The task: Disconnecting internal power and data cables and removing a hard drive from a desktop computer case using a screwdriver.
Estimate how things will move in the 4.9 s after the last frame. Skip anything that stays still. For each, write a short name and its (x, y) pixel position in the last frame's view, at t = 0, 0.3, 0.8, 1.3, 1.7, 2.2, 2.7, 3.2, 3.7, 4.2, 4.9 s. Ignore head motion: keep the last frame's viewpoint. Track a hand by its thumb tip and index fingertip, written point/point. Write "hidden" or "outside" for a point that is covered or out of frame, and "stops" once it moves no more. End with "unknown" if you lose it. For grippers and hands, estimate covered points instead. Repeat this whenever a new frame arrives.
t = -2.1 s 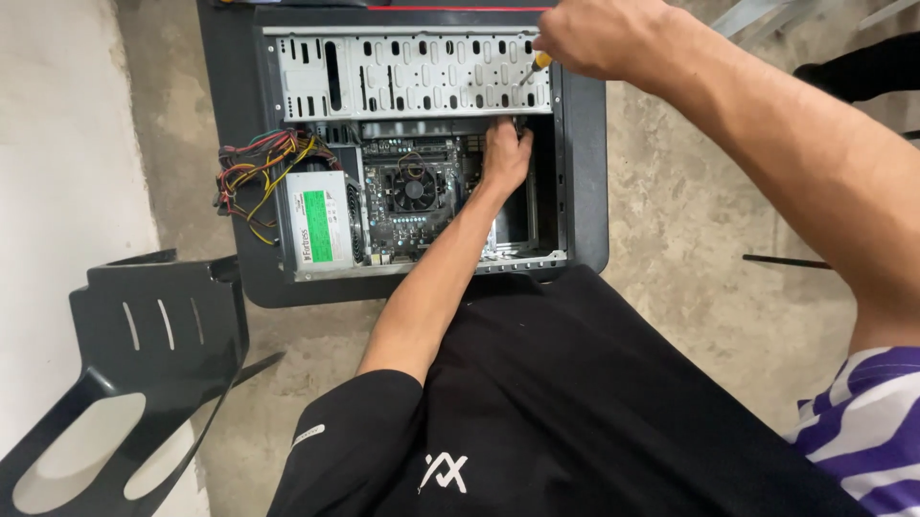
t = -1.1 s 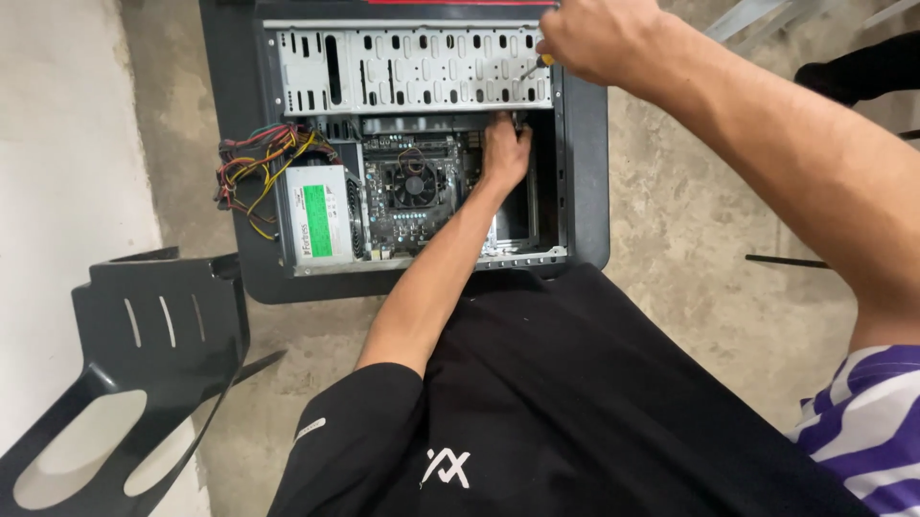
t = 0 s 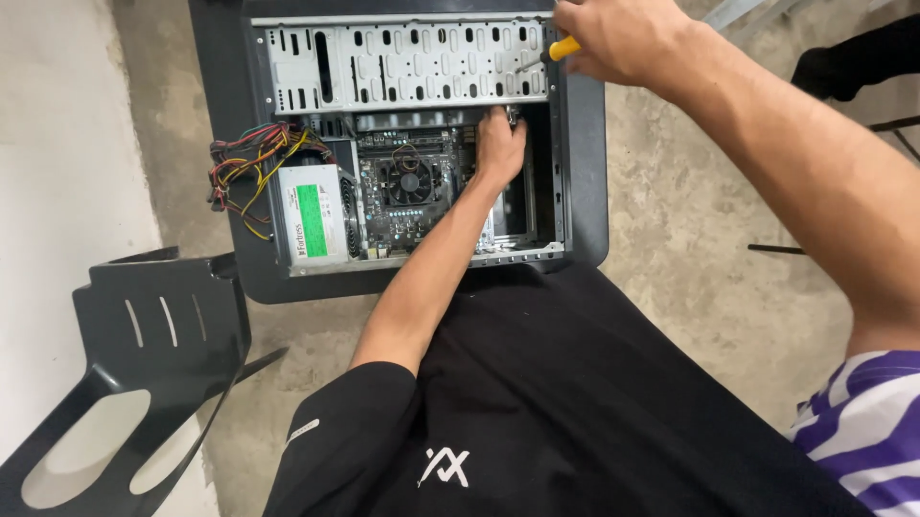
yellow-handled screwdriver: (556, 52) (568, 57) (574, 98) (571, 106) (587, 108) (590, 132) (596, 136) (589, 145) (585, 144) (547, 139) (582, 158)
hard drive: hidden hidden (505, 118) (494, 126) (500, 131) (506, 167) (457, 90) (445, 41) (447, 41) (442, 24) (442, 24)
small screw: hidden (517, 70) (519, 76) (518, 71) (544, 59) (555, 78) (564, 77) (558, 82) (554, 79) (501, 69) hidden
left hand: (521, 120)/(512, 124) (518, 118)/(509, 120) (518, 118)/(508, 124) (519, 124)/(482, 116) (500, 135)/(484, 128) (505, 190)/(500, 193) (428, 139)/(434, 102) (405, 74)/(432, 45) (412, 90)/(449, 53) (500, 70)/(505, 66) (350, 14)/(346, 17)
right hand: (566, 59)/(586, 34) (574, 64)/(595, 43) (583, 104)/(592, 102) (583, 111)/(584, 115) (600, 116)/(593, 118) (605, 139)/(596, 138) (609, 144)/(600, 143) (601, 156)/(594, 154) (595, 155)/(587, 152) (558, 146)/(550, 146) (586, 161)/(590, 162)

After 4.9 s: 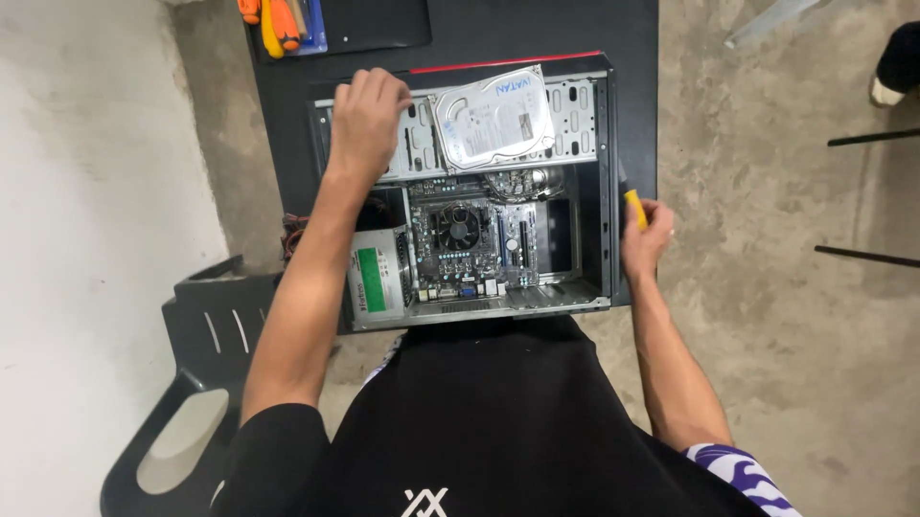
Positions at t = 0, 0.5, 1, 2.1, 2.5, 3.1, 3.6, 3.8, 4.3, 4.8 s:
yellow-handled screwdriver: (631, 197) (623, 218) (625, 225) stops
hard drive: (493, 119) (493, 119) (493, 119) (229, 383) (215, 445) (115, 439) (322, 284) (335, 262) (348, 285) (381, 277)
blue-handled paintbrush: hidden hidden hidden hidden hidden (296, 444) (258, 295) (371, 348) (434, 395) (438, 252)
left hand: (406, 95)/(403, 99) (400, 106)/(402, 119) (407, 107)/(405, 95) (194, 422)/(239, 342) (194, 489)/(193, 425) (75, 494)/(104, 402) (262, 291)/(308, 249) (285, 277)/(351, 250) (323, 295)/(355, 262) (348, 271)/(358, 256)
right hand: (635, 203)/(639, 203) (618, 208)/(632, 201) (669, 142)/(681, 127) (343, 317)/(331, 319) (373, 289)/(362, 285) (284, 438)/(283, 424) (328, 311)/(237, 296) (405, 335)/(376, 316) (457, 365)/(451, 367) (487, 307)/(485, 294)

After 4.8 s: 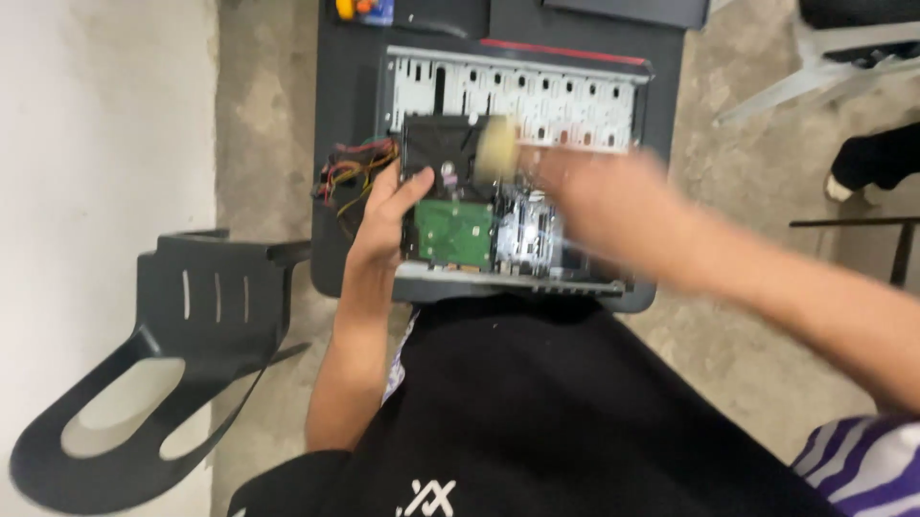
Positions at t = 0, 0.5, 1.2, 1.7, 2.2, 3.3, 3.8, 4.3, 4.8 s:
hard drive: (450, 191) (451, 143) (455, 151) (477, 178) (470, 197) (448, 285) (418, 259) (417, 202) (384, 195)
blue-handled paintbrush: (526, 158) (534, 176) (514, 277) (576, 92) (524, 231) (582, 256) (649, 257) (617, 317) (617, 317)
left hand: (430, 168)/(438, 161) (431, 126)/(413, 117) (458, 151)/(489, 126) (482, 173)/(513, 175) (467, 196)/(536, 142) (442, 267)/(541, 209) (370, 242)/(481, 228) (363, 195)/(427, 169) (356, 216)/(392, 170)
right hand: (563, 216)/(559, 208) (565, 239)/(527, 199) (576, 265)/(518, 266) (610, 180)/(597, 194) (563, 246)/(511, 217) (599, 264)/(600, 262) (653, 275)/(655, 261) (647, 267)/(646, 263) (472, 93)/(470, 77)

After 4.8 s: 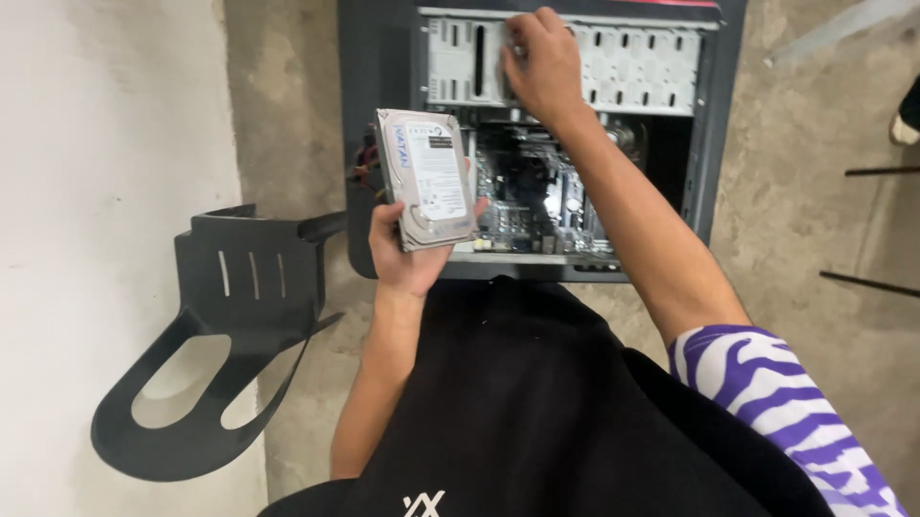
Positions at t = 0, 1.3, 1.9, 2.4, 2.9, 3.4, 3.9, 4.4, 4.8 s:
hard drive: (427, 178) (636, 27) outside outside outside outside outside hidden hidden
left hand: (400, 204)/(431, 148) (606, 90)/(620, 46) outside (505, 149)/(491, 109) (424, 180)/(395, 165) (454, 173)/(413, 157) (457, 167)/(418, 152) (452, 183)/(419, 157) (450, 205)/(419, 172)
right hand: (511, 50)/(510, 32) (612, 103)/outside outside outside outside outside outside outside (665, 211)/(672, 205)

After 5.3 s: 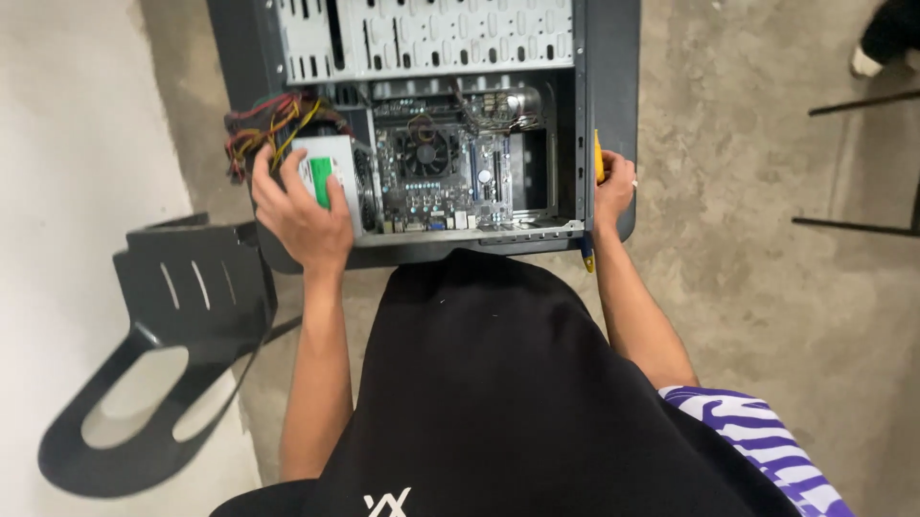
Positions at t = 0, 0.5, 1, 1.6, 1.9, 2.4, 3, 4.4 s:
yellow-handled screwdriver: (598, 142) (597, 142) (594, 143) (589, 142) (592, 143) (593, 143) (592, 146) (372, 317)
left hand: (334, 177)/(303, 153) (371, 165)/(375, 156) (481, 124)/(492, 99) (519, 91)/(518, 116) (539, 118)/(522, 93) (514, 83)/(517, 79) (537, 91)/(535, 119) (369, 276)/(379, 265)
right hand: (591, 164)/(600, 156) (591, 161)/(599, 155) (597, 173)/(601, 163) (594, 173)/(599, 165) (594, 173)/(600, 163) (596, 174)/(601, 165) (595, 176)/(601, 166) (373, 345)/(368, 332)

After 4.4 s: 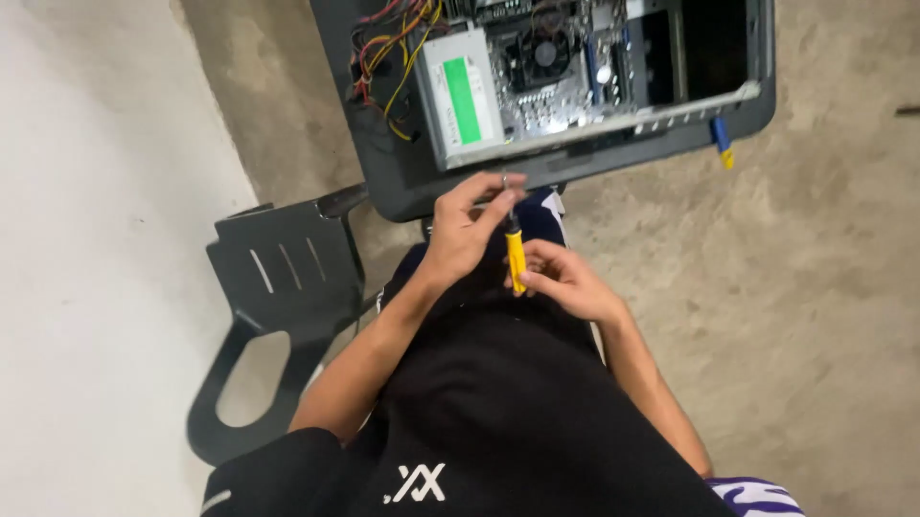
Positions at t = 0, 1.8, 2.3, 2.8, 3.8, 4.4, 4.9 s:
yellow-handled screwdriver: (513, 238) (515, 203) (516, 199) (517, 217) (505, 233) (495, 237) (496, 236)
right hand: (519, 269)/(509, 257) (518, 223)/(503, 222) (521, 218)/(506, 218) (526, 231)/(502, 235) (493, 243)/(521, 232) (487, 247)/(485, 252) (481, 241)/(498, 250)

